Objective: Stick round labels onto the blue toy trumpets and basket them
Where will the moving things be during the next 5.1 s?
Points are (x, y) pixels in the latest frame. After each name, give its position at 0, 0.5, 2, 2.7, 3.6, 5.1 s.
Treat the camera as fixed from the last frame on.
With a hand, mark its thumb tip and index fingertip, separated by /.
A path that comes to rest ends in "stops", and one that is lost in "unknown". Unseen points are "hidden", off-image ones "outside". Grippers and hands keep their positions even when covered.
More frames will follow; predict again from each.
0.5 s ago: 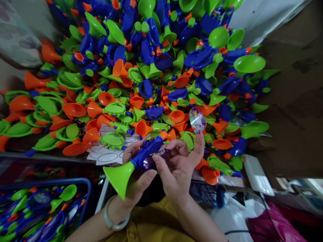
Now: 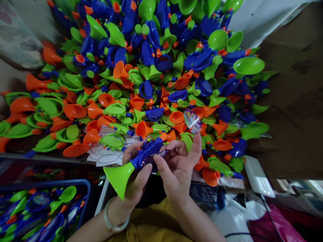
blue toy trumpet with green bell: (145, 154) (142, 153) (141, 157) (137, 153) (135, 155) hidden
colorful oval sticker: (192, 121) (212, 129) (160, 127) (141, 160) (140, 159) hidden
left hand: (149, 161)/(139, 146) (145, 162)/(136, 148) (143, 162)/(136, 144) (141, 169)/(130, 145) (138, 167)/(128, 150) unknown
right hand: (156, 155)/(196, 132) (160, 154)/(201, 143) (139, 189)/(151, 156) (148, 156)/(158, 152) (148, 149)/(151, 150) (169, 163)/(163, 162)

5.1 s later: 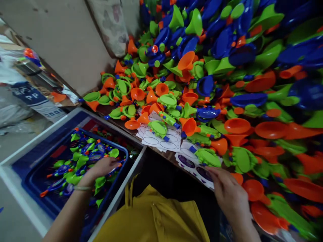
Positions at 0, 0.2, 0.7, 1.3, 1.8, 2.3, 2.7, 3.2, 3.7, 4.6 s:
colorful oval sticker: hidden hidden hidden hidden hidden hidden (209, 161) (180, 189) (199, 178) (239, 98)
white sheet of oval stickers: (194, 168) (195, 164) (186, 181) (189, 185) (193, 189) (186, 181) (192, 168) (172, 175) (160, 164) (169, 151)
right hand: (212, 174)/(205, 169) (215, 180)/(206, 179) (206, 174)/(205, 167) (196, 175)/(195, 173) (201, 185)/(196, 182) unknown

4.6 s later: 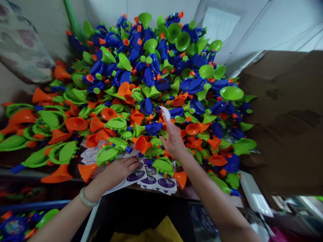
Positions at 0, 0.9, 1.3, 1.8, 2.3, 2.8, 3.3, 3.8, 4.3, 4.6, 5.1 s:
blue toy trumpet with green bell: (154, 128) (137, 167) (138, 169) (139, 168) (139, 168) (138, 168) (136, 170) (140, 170) stops
purple oval sticker: hidden (175, 134) (143, 175) (145, 175) (145, 175) (147, 173) (142, 172) hidden hidden hidden hidden
colorful oval sticker: (166, 114) (187, 137) (174, 140) (178, 138) (179, 137) (184, 135) (208, 130) (176, 144) (144, 176) stops
left hand: (127, 165)/(140, 164) (134, 168)/(130, 159) (142, 183)/(129, 160) (145, 181)/(133, 162) (143, 176)/(134, 161) (142, 176)/(132, 162) (137, 172)/(127, 156) (149, 187)/(135, 159) (142, 185)/(134, 157) (142, 189)/(135, 158) (139, 181)/(134, 158)
right hand: (162, 136)/(162, 121) (154, 169)/(192, 143) (150, 168)/(180, 146) (152, 169)/(184, 145) (153, 169)/(184, 146) (156, 164)/(186, 153) (159, 157)/(195, 141) (135, 204)/(170, 162) (152, 168)/(158, 166) stops

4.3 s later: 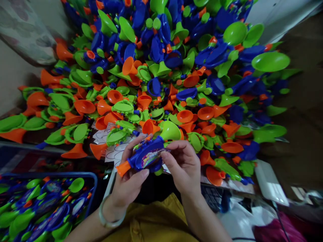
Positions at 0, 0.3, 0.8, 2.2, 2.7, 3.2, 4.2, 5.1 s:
colorful oval sticker: hidden hidden hidden hidden (141, 171) (138, 177) (164, 149) (156, 182)
white sheet of oval stickers: hidden hidden hidden (129, 156) (125, 172) (125, 171) (127, 182) (126, 180)
left hand: (149, 167)/(141, 139) (149, 170)/(142, 140) (147, 163)/(141, 141) (100, 185)/(100, 179) (124, 171)/(123, 168) (114, 164)/(99, 146) (116, 149)/(115, 142) (126, 149)/(124, 144)
right hand: (160, 151)/(166, 149) (159, 152)/(164, 150) (159, 152)/(164, 150) (140, 168)/(135, 155) (135, 193)/(134, 179) (146, 172)/(141, 172) (154, 182)/(167, 160) (155, 189)/(157, 186)

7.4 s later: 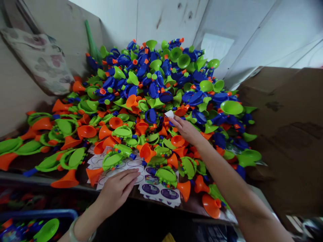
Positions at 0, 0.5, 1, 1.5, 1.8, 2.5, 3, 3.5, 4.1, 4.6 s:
blue toy trumpet with green bell: hidden (154, 144) (133, 159) (142, 172) (144, 173) (144, 174) (141, 175) (163, 163) (148, 172) (148, 174)
purple oval sticker: hidden (168, 125) (165, 139) (150, 184) (148, 182) (151, 181) (149, 180) hidden hidden hidden
colorful oval sticker: (170, 115) (191, 127) (176, 144) (187, 150) (185, 148) (197, 165) (181, 150) (235, 167) (153, 184) (150, 180)
left hand: (132, 178)/(140, 175) (149, 167)/(147, 164) (127, 162)/(129, 157) (146, 184)/(134, 163) (148, 189)/(137, 166) (147, 182)/(136, 166) (143, 182)/(134, 167) (154, 192)/(146, 167) (141, 186)/(136, 163) (144, 188)/(140, 165)
right hand: (179, 126)/(167, 118) (165, 150)/(204, 133) (152, 170)/(184, 149) (159, 175)/(197, 156) (156, 174)/(195, 155) (160, 173)/(200, 164) (159, 165)/(196, 157) (166, 170)/(212, 163) (161, 169)/(163, 169) (158, 169)/(160, 168)

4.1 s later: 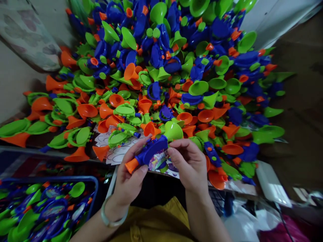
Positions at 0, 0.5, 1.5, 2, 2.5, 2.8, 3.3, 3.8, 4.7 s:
blue toy trumpet with green bell: (153, 149) (153, 151) (149, 149) (108, 177) hidden hidden hidden hidden hidden
colorful oval sticker: (158, 161) (155, 157) (152, 153) (109, 181) hidden hidden hidden hidden hidden
white sheet of oval stickers: (160, 164) (160, 164) (160, 164) (160, 164) (158, 162) (154, 163) (145, 178) (158, 151) (176, 151)
left hand: (147, 162)/(140, 140) (150, 164)/(144, 142) (145, 161)/(137, 145) (95, 175)/(93, 158) unknown
right hand: (168, 146)/(169, 147) (164, 146)/(166, 145) (163, 141)/(178, 125) (164, 154)/(165, 146) (157, 164)/(150, 161) (161, 158)/(162, 157) (165, 202)/(162, 207) (168, 160)/(167, 148) (178, 151)/(174, 147)

